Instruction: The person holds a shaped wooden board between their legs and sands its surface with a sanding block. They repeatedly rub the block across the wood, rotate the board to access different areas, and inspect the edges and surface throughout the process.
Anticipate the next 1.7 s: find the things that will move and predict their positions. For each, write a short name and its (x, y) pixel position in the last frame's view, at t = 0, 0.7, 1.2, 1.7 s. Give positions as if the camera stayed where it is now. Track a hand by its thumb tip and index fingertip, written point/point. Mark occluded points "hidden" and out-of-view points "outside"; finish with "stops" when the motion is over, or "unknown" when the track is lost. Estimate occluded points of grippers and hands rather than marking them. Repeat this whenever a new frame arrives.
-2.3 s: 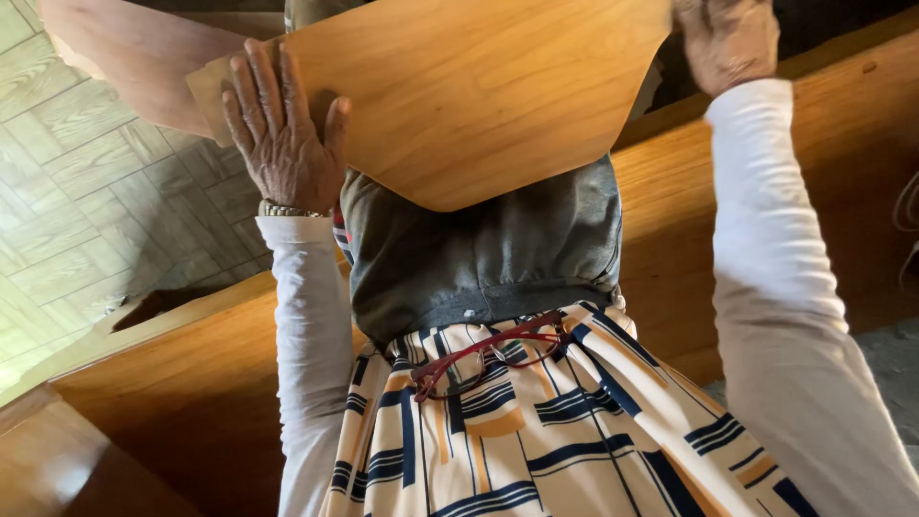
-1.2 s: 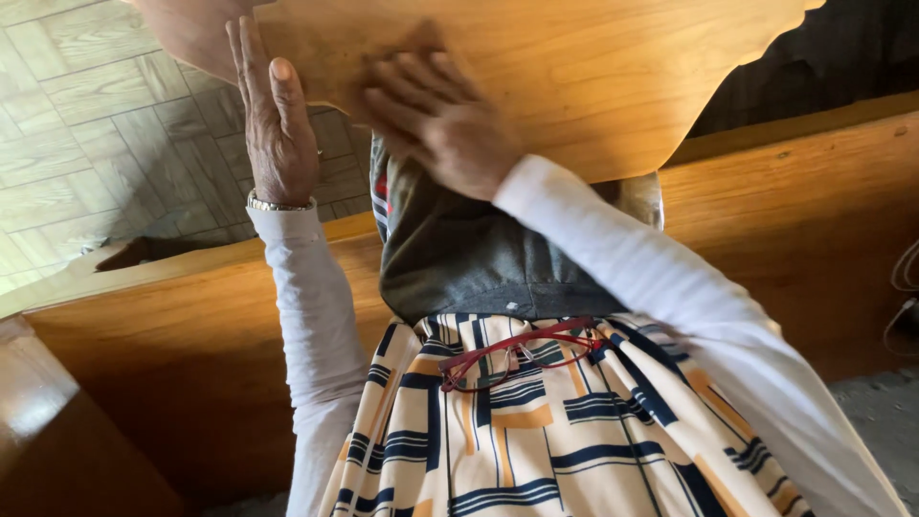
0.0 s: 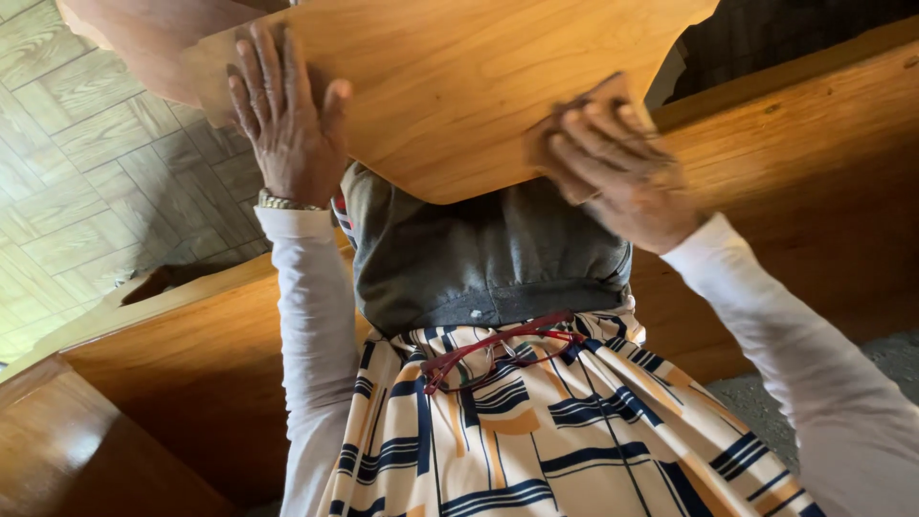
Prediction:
reddish-brown sanding pad: (582, 136) (426, 162) (676, 14) hidden
left hand: (341, 88)/(280, 30) (352, 96)/(300, 43) (352, 90)/(280, 28) (254, 99)/(180, 57)
right hand: (562, 175)/(557, 141) (430, 209)/(392, 191) (655, 43)/(633, 5) outside

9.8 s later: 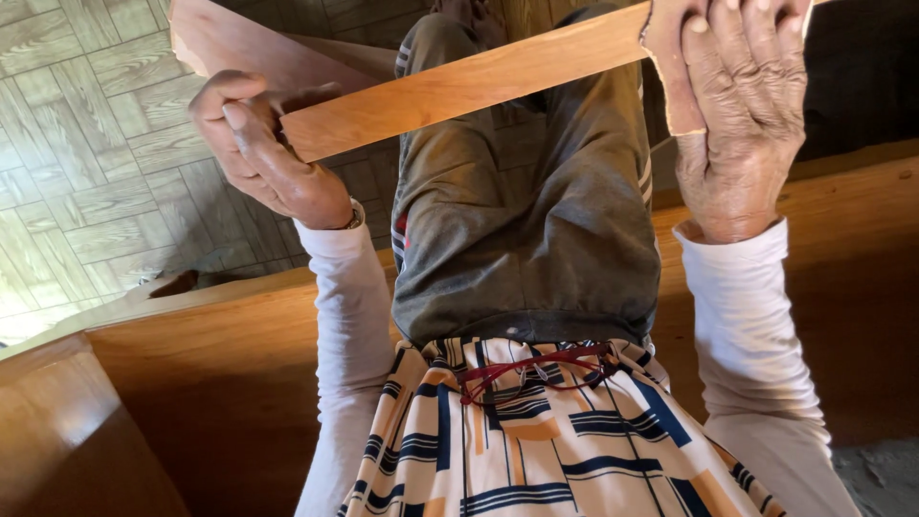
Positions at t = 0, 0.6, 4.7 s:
shaped light wooden board: (553, 60) (598, 68) (548, 60)
reddish-brown sanding pad: (704, 50) (496, 121) (732, 40)
left hand: (226, 111)/(258, 89) (217, 142)/(255, 72) (362, 167)/(313, 108)
right hand: (683, 83)/(693, 27) (503, 145)/(455, 127) (720, 48)/(720, 7)

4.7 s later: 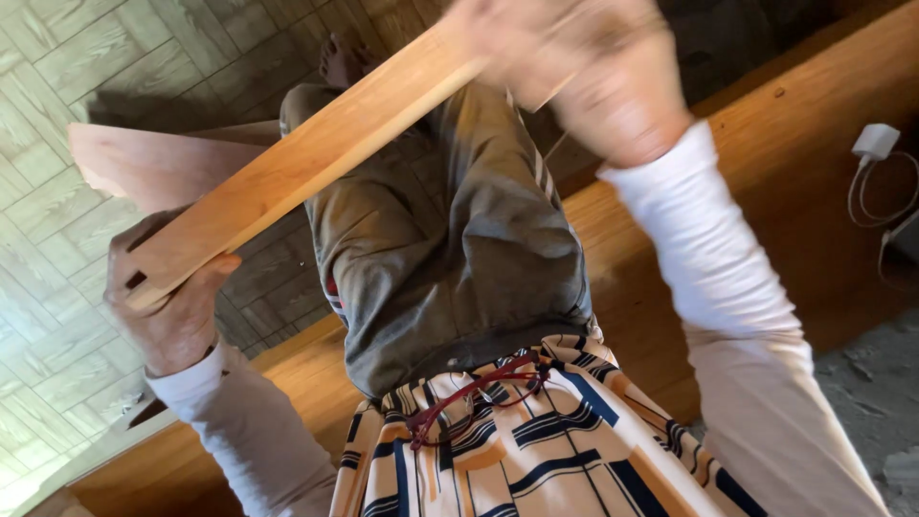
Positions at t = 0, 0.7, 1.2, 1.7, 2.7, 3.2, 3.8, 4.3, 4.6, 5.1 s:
shaped light wooden board: (366, 115) (379, 118) (463, 137) (439, 165) (407, 138) (388, 137) (406, 131) (390, 134) stops
reddish-brown sanding pad: (517, 50) (578, 48) (736, 2) (694, 103) (662, 30) (486, 123) (372, 214) (573, 79) (457, 156) (566, 89)
left hand: (238, 259)/(171, 222) (239, 261)/(178, 221) (242, 300)/(221, 260) (272, 294)/(212, 251) (220, 346)/(226, 287) (204, 255)/(191, 239) (206, 247)/(208, 242) (206, 249)/(215, 245) stops
right hand: (506, 61)/(497, 24) (627, 19)/outside (761, 10)/outside (679, 109)/(673, 100) (640, 31)/(637, 40) (516, 145)/(467, 119) (382, 207)/(348, 223) (563, 85)/(587, 53) (468, 179)/(438, 151) (554, 106)/(543, 85)

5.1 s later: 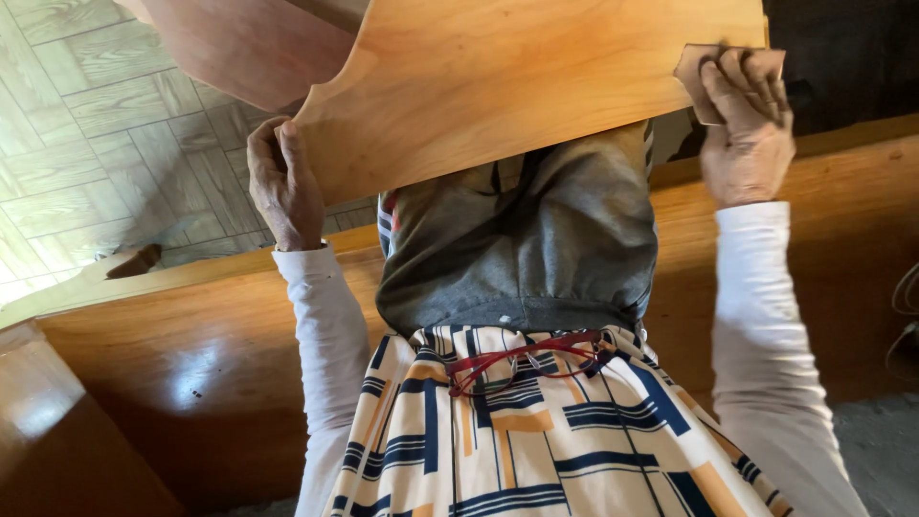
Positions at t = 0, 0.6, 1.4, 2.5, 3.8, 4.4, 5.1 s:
reddish-brown sanding pad: (725, 80) (477, 117) (555, 66) (516, 13) outside outside (538, 15)
left hand: (286, 129)/(289, 125) (272, 131)/(283, 121) (275, 130)/(290, 119) (250, 133)/(286, 119) (253, 137)/(290, 121) (261, 138)/(294, 125) (248, 135)/(289, 123)
right hand: (697, 95)/(707, 68) (480, 165)/(451, 122) (531, 101)/(520, 64) (485, 43)/outside (455, 26)/outside (374, 45)/outside unknown

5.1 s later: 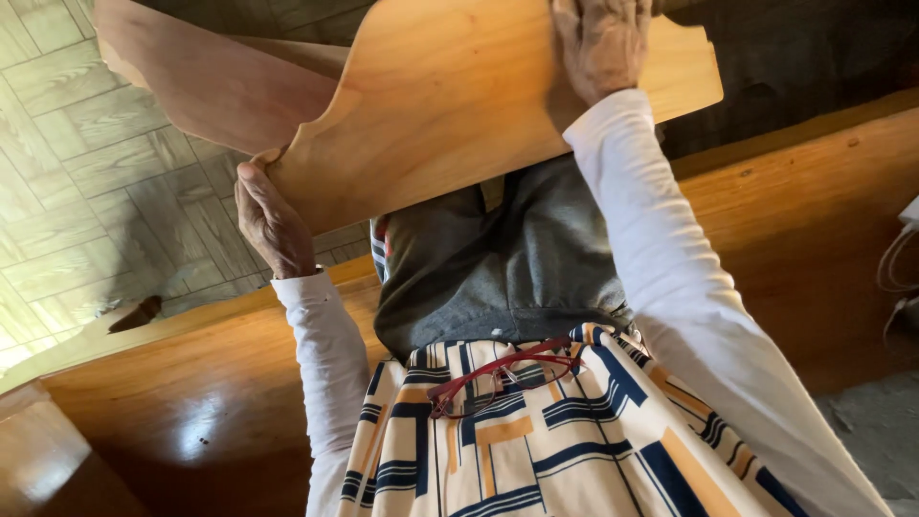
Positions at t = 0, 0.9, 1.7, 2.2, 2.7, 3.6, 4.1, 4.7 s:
shaped light wooden board: (485, 93) (503, 86) (485, 87) (478, 88) (489, 82) (495, 82) (481, 88) (493, 84)
reddish-brown sanding pad: (503, 42) (696, 49) (692, 72) (495, 136) (324, 208) (297, 205) (440, 178) (410, 154)
left hand: (243, 172)/(281, 158) (246, 157)/(276, 149) (248, 159)/(271, 145) (186, 182)/(262, 131) (186, 195)/(266, 143) (179, 203)/(253, 141) stops

